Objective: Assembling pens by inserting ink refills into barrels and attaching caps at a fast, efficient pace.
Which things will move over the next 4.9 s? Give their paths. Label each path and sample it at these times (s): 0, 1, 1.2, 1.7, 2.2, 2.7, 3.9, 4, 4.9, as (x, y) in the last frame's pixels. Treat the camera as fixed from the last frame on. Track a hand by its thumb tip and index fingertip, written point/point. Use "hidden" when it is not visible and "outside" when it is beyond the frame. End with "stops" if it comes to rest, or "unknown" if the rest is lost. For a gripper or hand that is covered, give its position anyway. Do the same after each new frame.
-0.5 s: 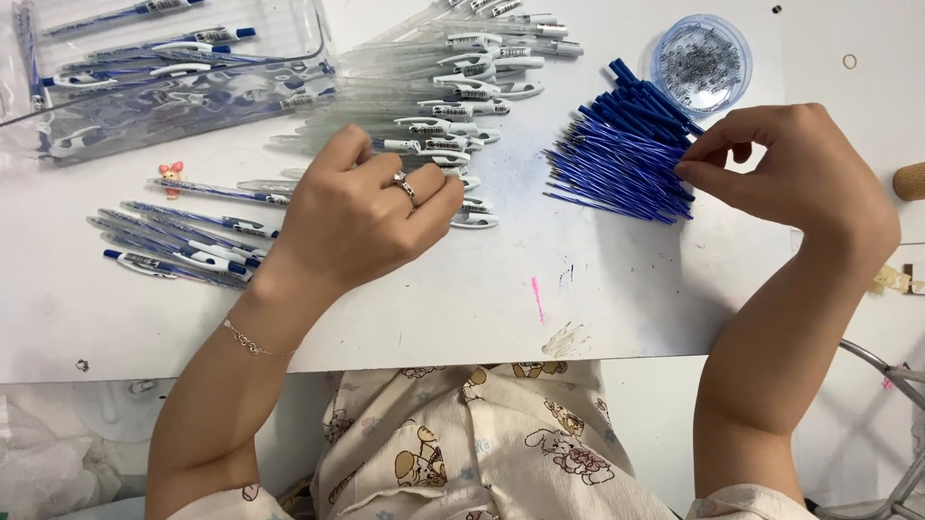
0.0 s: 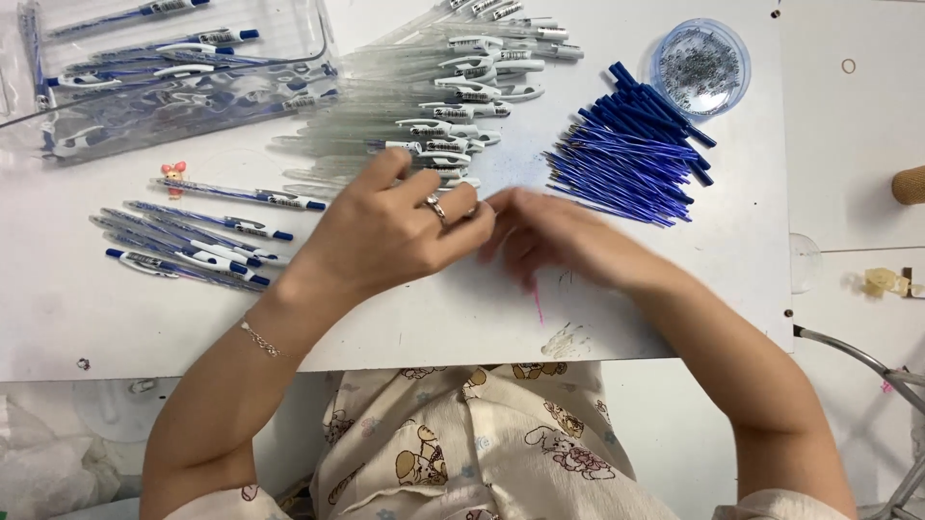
assembled clear pen with blue cap: (238, 194) (238, 194) (238, 194) (242, 193) (231, 203) (216, 217) stops
clear pen barrel with white clip: hidden hidden hidden hidden (393, 140) (416, 189) (424, 190) (416, 191) (371, 158)
thin blue ink refill: hidden hidden hidden hidden hidden (519, 188) (515, 205) (516, 209) hidden
left hand: (472, 194)/(475, 211) (405, 124)/(429, 135) (380, 131)/(423, 127) (236, 218)/(266, 199) (383, 154)/(426, 132) (469, 191)/(503, 180) (497, 190)/(501, 204) (482, 184)/(495, 192) (452, 165)/(448, 202)
right hand: (518, 189)/(483, 226) (739, 43)/(740, 18) (719, 51)/(721, 28) (701, 59)/(699, 46) (554, 160)/(551, 145) (520, 187)/(520, 189) (517, 213)/(518, 213) (526, 210)/(532, 219) (698, 114)/(744, 180)

